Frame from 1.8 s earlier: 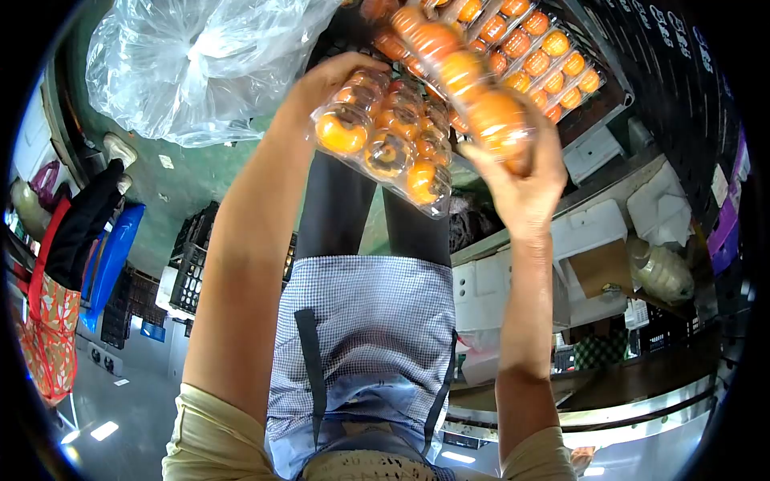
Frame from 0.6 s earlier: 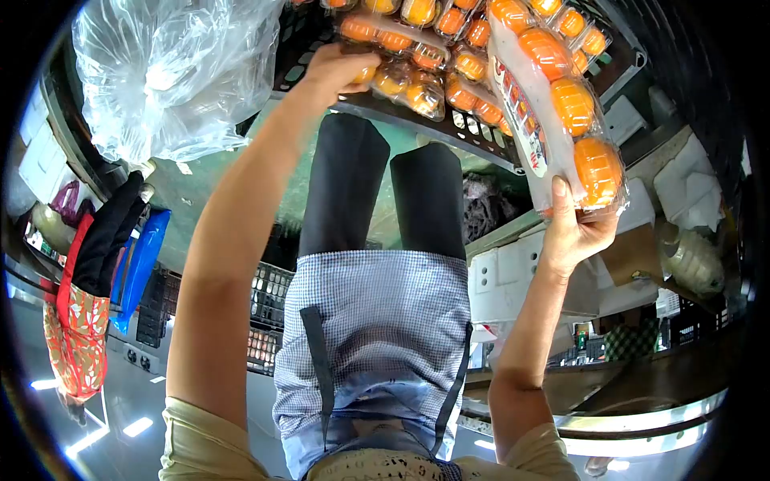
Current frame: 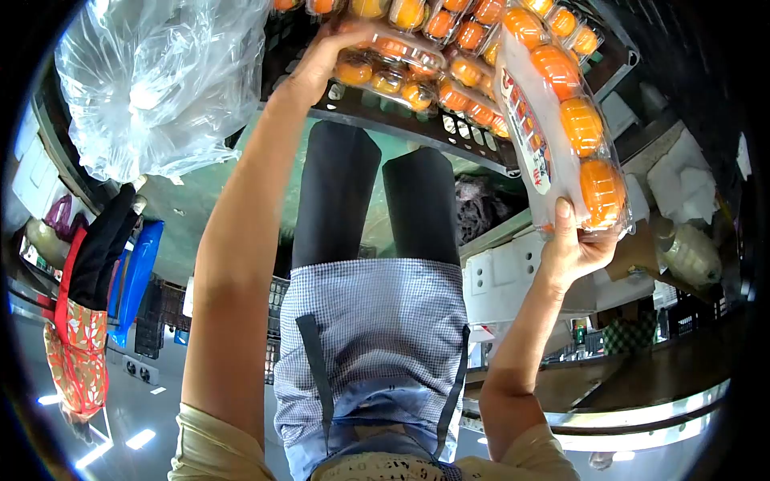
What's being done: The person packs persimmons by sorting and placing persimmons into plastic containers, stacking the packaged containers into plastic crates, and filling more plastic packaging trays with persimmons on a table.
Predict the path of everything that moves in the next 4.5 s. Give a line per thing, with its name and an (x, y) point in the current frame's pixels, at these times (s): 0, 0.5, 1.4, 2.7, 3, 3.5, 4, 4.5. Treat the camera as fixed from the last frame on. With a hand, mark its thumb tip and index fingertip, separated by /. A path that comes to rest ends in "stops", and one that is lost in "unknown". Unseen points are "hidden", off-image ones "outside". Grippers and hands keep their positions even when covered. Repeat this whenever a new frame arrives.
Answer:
clear plastic pack of persimmons: (563, 126) (484, 157) (366, 141) (371, 100) (370, 98) (377, 95) (380, 95) (373, 95)
left hand: (379, 32)/(366, 18) (371, 37)/(359, 47) (379, 18)/(377, 24) (324, 36)/(315, 47) (330, 33)/(315, 40) (346, 28)/(323, 33) (355, 105)/(323, 76) (440, 117)/(452, 79)
right hand: (549, 199)/(604, 180) (479, 261)/(551, 207) (370, 201)/(358, 145) (354, 124)/(347, 86) (369, 116)/(373, 84) (383, 94)/(384, 79) (416, 111)/(433, 110) (525, 109)/(512, 98)

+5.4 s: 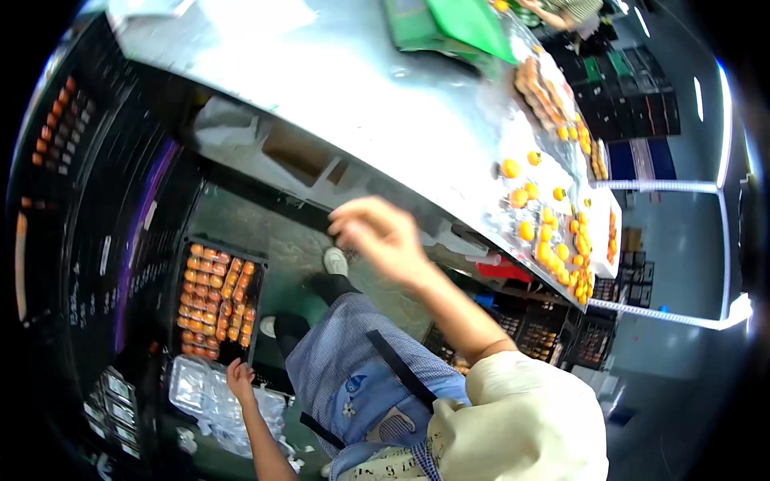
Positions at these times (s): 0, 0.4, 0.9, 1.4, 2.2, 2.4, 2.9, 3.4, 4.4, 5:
clear plastic pack of persimmons: (553, 87) (564, 87) (561, 85) (595, 87) (205, 345) (215, 331) (215, 323) (209, 307) (227, 319) (226, 339)
left hand: (242, 364)/(238, 359) (263, 355)/(257, 350) (331, 328)/(325, 325) (324, 360)/(321, 357) (218, 337)/(234, 322) (233, 321)/(243, 313) (236, 310)/(248, 306) (252, 308)/(259, 310) (248, 341)/(240, 347) (251, 338)/(258, 332)
right hand: (348, 225)/(337, 214) (568, 109)/(576, 118) (575, 103)/(568, 101) (615, 117)/(606, 107) (251, 302)/(233, 304) (256, 293)/(240, 295) (255, 290)/(234, 294) (243, 292)/(241, 273) (259, 302)/(240, 294) (270, 332)/(250, 330)

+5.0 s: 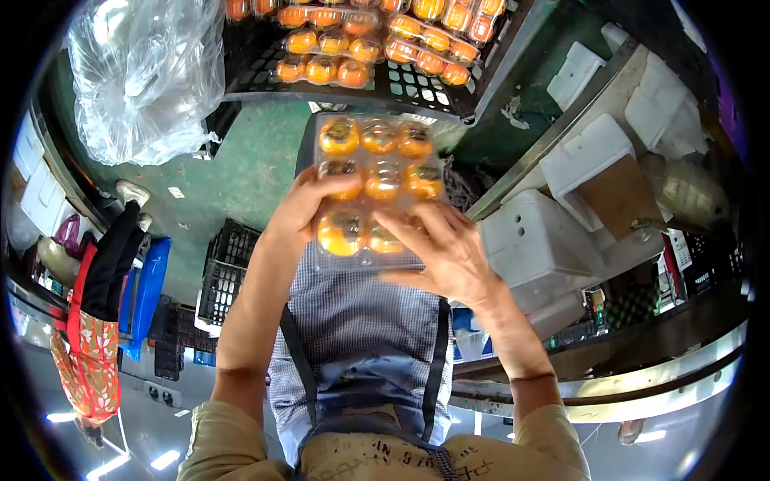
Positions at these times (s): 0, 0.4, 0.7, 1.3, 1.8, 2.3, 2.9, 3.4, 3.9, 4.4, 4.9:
clear plastic pack of persimmons: (379, 186) (334, 191) (333, 191) (326, 185) (311, 184) (273, 195) (281, 202) (294, 186) (377, 170) (458, 145) (470, 149)
pair of clear persimmon packs: (430, 49) (430, 49) (427, 46) (423, 50) (432, 63) (447, 116) (421, 94) (417, 58) (424, 58) stops
left hand: (356, 177)/(360, 164) (323, 210)/(312, 185) (329, 212)/(314, 183) (322, 206)/(305, 180) (304, 207)/(286, 182) (268, 221)/(248, 194) (278, 227)/(259, 198) (290, 212)/(268, 184) (365, 174)/(361, 151) (399, 66)/(424, 73) (399, 31)/(398, 49)
right hand: (399, 252)/(392, 201) (451, 48)/(441, 63) (443, 31)/(433, 42) (440, 28)/(428, 38) (453, 46)/(440, 37) (480, 162)/(482, 146) (452, 150)/(458, 97) (427, 80)/(420, 37) (425, 144)/(447, 95) (490, 191)/(501, 157) (504, 195)/(508, 164)

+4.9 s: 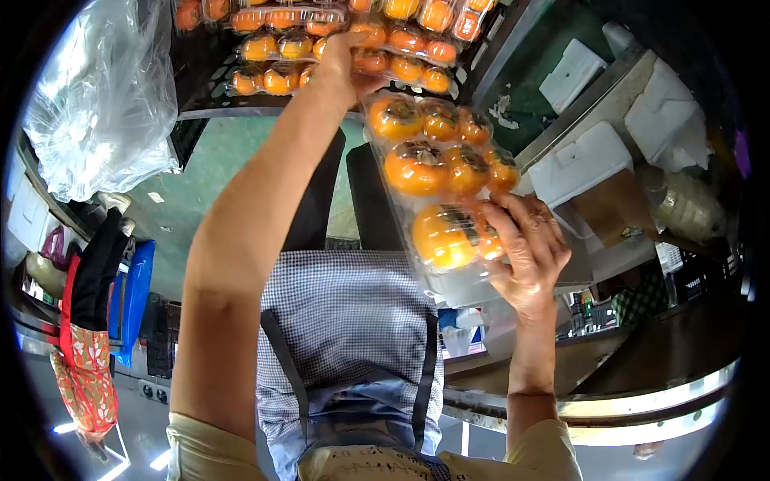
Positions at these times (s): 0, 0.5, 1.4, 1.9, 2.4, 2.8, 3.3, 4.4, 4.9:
clear plastic pack of persimmons: (443, 186) (418, 210) (403, 148) (389, 124) (383, 132) (386, 130) (382, 129) (380, 83) (384, 92)
pair of clear persimmon packs: (403, 55) (404, 56) (405, 57) (398, 51) (398, 51) (386, 43) (389, 39) (402, 45) (402, 45)
left hand: (367, 30)/(369, 49) (378, 30)/(376, 37) (367, 23)/(362, 28) (322, 5)/(330, 1) (374, 141)/(328, 129) (371, 145)/(330, 132) (367, 143)/(329, 133) (357, 63)/(349, 65) (348, 112)/(356, 101)
right hand: (480, 242)/(488, 208) (456, 253)/(447, 236) (446, 183)/(427, 139) (426, 161)/(405, 117) (404, 156)/(403, 107) (392, 66)/(391, 65) (387, 56)/(393, 52) (389, 83)/(387, 67) (427, 116)/(425, 106)

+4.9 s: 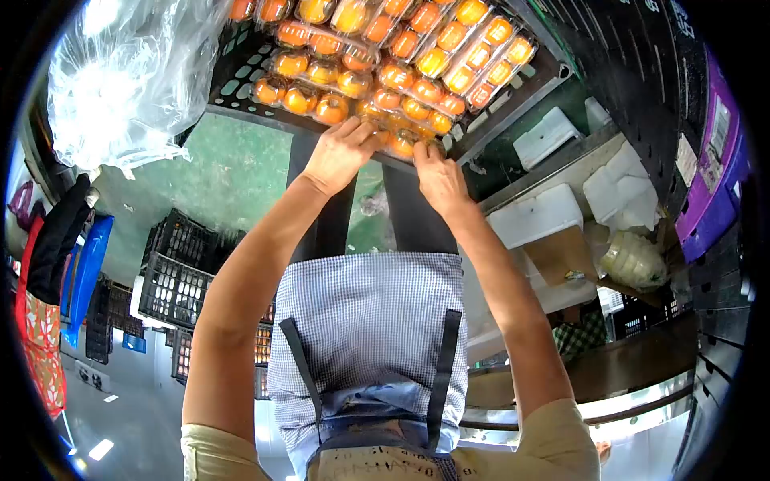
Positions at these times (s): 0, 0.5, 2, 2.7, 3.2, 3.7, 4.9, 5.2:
clear plastic bag of empty trays: hidden hidden (127, 50) (117, 16) hidden hidden (97, 296) (97, 296)
black perforated plastic crate: (178, 272) (178, 272) (178, 272) (178, 272) (178, 272) (178, 272) (178, 272) (190, 252)
left hand: (366, 150)/(375, 143) (369, 127)/(370, 125) (120, 105)/(125, 77) (117, 232)/(95, 218) (190, 273)/(187, 266) (243, 304)/(247, 299) (236, 345)/(244, 333) (223, 330)/(231, 325)
right hand: (423, 164)/(425, 155) (417, 142)/(417, 133) (318, 115)/(332, 106) (81, 77)/(112, 40) unknown

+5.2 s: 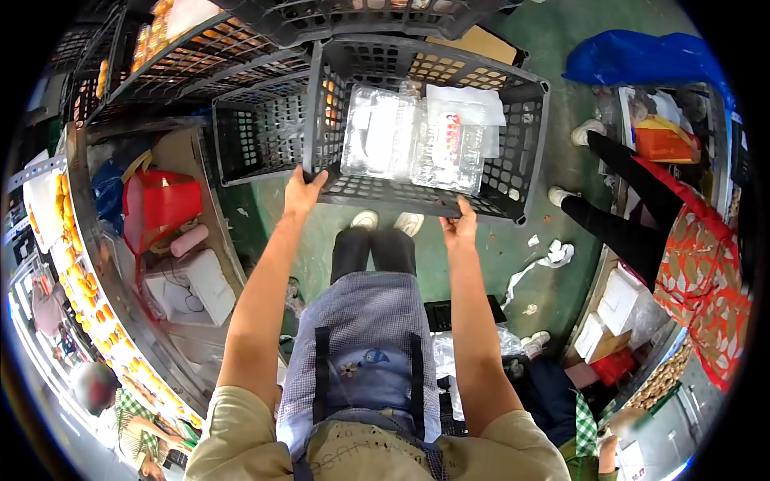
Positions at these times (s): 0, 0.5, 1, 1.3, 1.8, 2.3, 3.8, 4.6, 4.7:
black perforated plastic crate: (423, 130) (412, 185) (394, 218) (313, 200) (285, 201) (388, 194) (443, 149) stops
stack of empty clear plastic containers: (415, 137) (414, 180) (392, 207) (317, 192) (286, 197) (381, 177) (452, 141) (441, 140) (442, 143)
left hand: (324, 175)/(310, 167) (324, 242)/(324, 231) (303, 293)/(298, 269) (251, 295)/(244, 274) (244, 292)/(236, 281) (291, 250)/(290, 237) (359, 176)/(342, 160) (393, 169)/(361, 150) (398, 162)/(366, 145)
right hand: (460, 199)/(454, 198) (458, 246)/(462, 237) (441, 289)/(446, 273) (350, 262)/(360, 248) (316, 242)/(319, 235) (437, 259)/(443, 245) (490, 200)/(485, 210) (485, 156)/(506, 161) (484, 156)/(498, 160)

